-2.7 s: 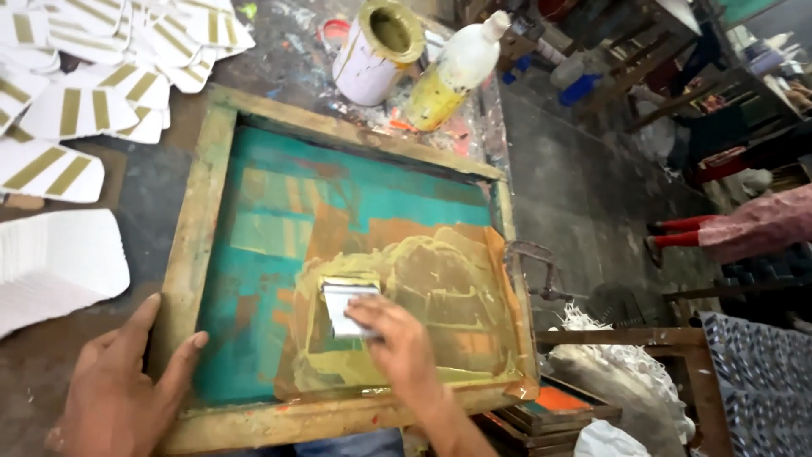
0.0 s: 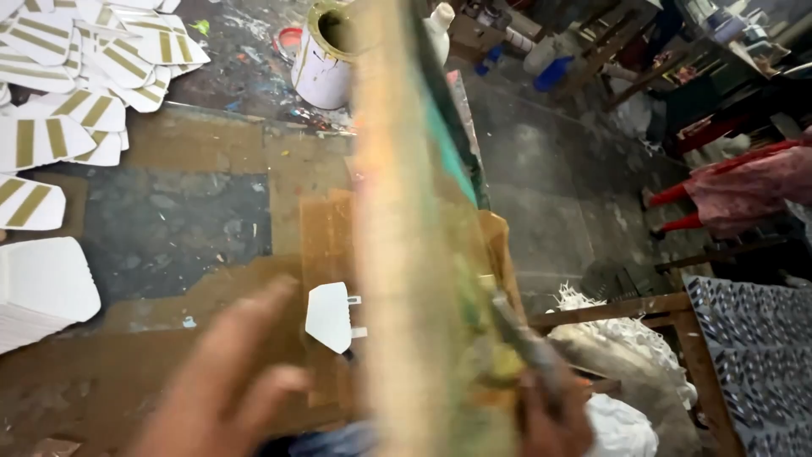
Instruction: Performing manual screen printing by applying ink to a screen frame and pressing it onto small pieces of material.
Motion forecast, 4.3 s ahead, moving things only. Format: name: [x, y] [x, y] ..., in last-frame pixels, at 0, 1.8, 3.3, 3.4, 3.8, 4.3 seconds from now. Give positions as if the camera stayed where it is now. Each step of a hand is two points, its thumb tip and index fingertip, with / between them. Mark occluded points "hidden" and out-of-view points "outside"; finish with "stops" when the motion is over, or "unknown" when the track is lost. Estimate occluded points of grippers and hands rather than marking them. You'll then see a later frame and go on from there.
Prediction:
wooden screen printing frame: [425, 241] hidden hidden [482, 229] [293, 271] [308, 268]
small squeegee: [523, 340] hidden hidden [560, 333] [468, 317] [366, 318]
white material piece: [329, 316] [316, 338] hidden hidden hidden hidden
white material piece: hidden hidden [326, 310] [28, 129] stops
left hand: [298, 375]/[277, 289] [315, 296]/[315, 286] [369, 418]/[347, 340] [342, 399]/[318, 319] [76, 346]/[90, 319] [124, 342]/[106, 317]

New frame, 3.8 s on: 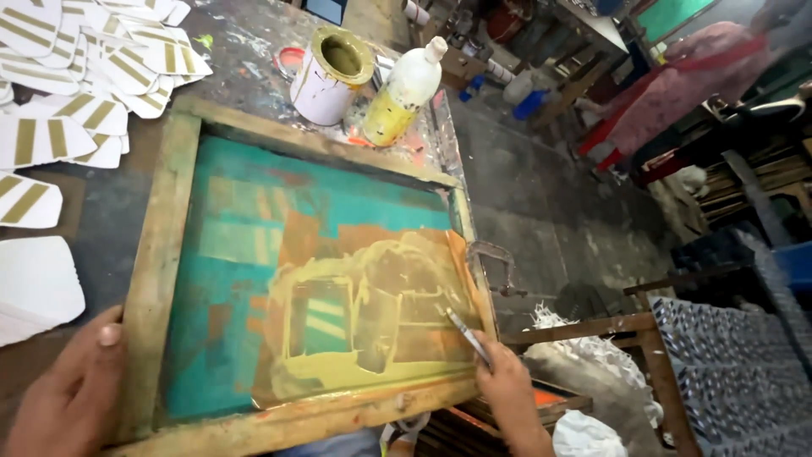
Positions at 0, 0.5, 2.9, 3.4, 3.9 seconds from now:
wooden screen printing frame: [311, 279] [324, 278] hidden hidden [404, 253]
small squeegee: [469, 338] [375, 331] hidden hidden [500, 359]
white material piece: hidden hidden [115, 274] [313, 303] [332, 319]
left hand: [110, 332]/[118, 309] [150, 333]/[130, 310] [214, 344]/[158, 296] [349, 373]/[329, 312] [287, 354]/[278, 284]
right hand: [478, 359]/[477, 332] [384, 345]/[390, 327] unknown

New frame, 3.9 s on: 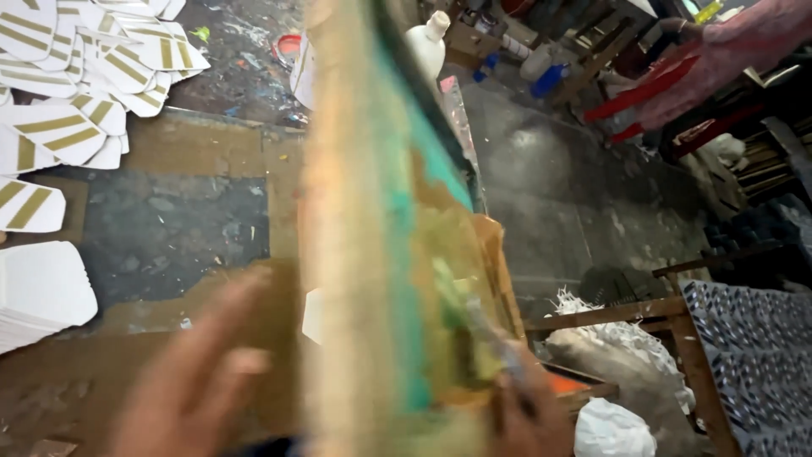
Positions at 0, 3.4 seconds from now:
wooden screen printing frame: [393, 241] [495, 232]
left hand: [265, 356]/[255, 283] [357, 402]/[336, 325]
right hand: [477, 424]/[482, 394] [554, 417]/[565, 392]

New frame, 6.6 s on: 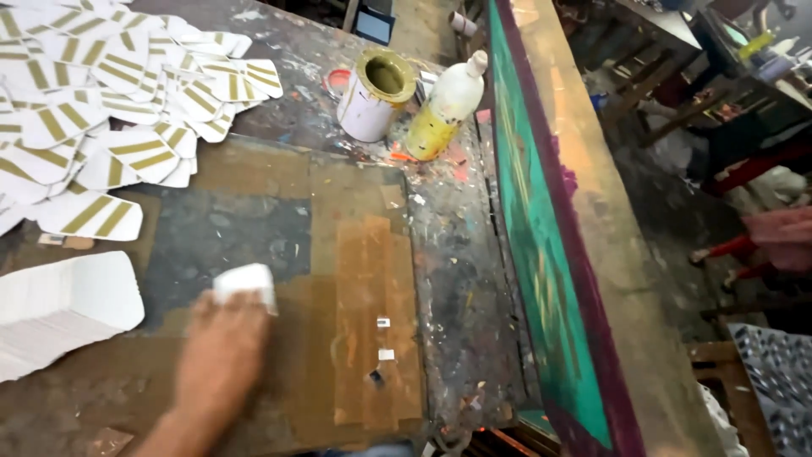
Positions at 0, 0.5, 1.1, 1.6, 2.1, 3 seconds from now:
wooden screen printing frame: hidden hidden [452, 259] [364, 287] [329, 271] [352, 283]
small squeegee: hidden hidden [551, 360] [421, 292] [498, 354] [391, 394]
white material piece: [246, 288] [345, 315] [137, 145] stops
left hand: [250, 332]/[257, 299] [379, 395]/[362, 330] [328, 371]/[315, 291] [181, 325]/[204, 304] [172, 327]/[182, 305] [213, 346]/[181, 320]

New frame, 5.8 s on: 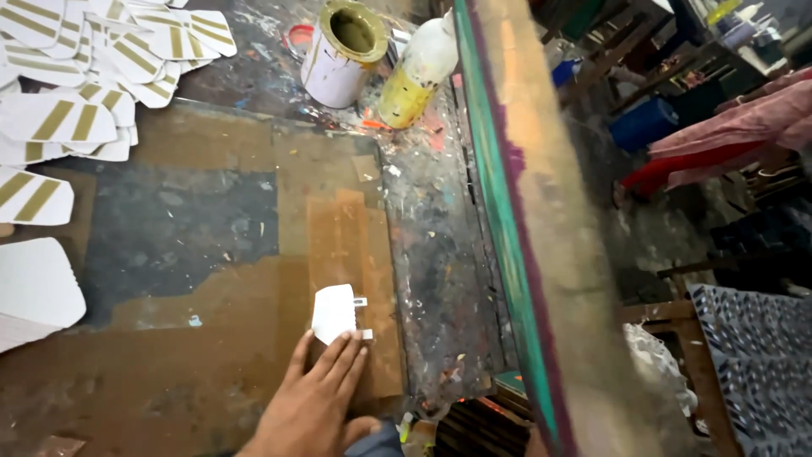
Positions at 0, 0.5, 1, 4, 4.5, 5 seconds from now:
small squeegee: hidden [403, 373] [326, 323] hidden [396, 374] [321, 331]
left hand: [377, 422]/[357, 341] [145, 336]/[130, 312] [175, 354]/[130, 318] [366, 414]/[347, 335] [142, 329]/[130, 312] [166, 347]/[117, 308]

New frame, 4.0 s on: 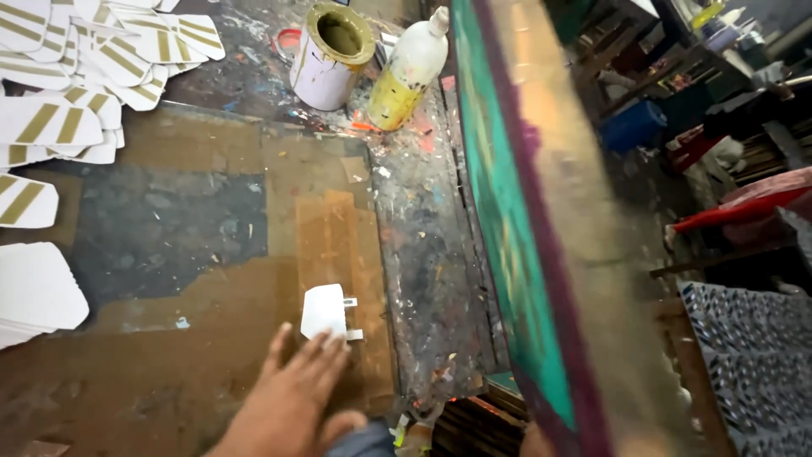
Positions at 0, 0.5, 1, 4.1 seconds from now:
wooden screen printing frame: hidden [320, 277] [316, 269] [493, 237]
small squeegee: hidden [392, 380] [314, 339] [566, 357]
left hand: [362, 423]/[341, 342] [126, 344]/[115, 325] [153, 360]/[101, 321] [347, 443]/[336, 357]

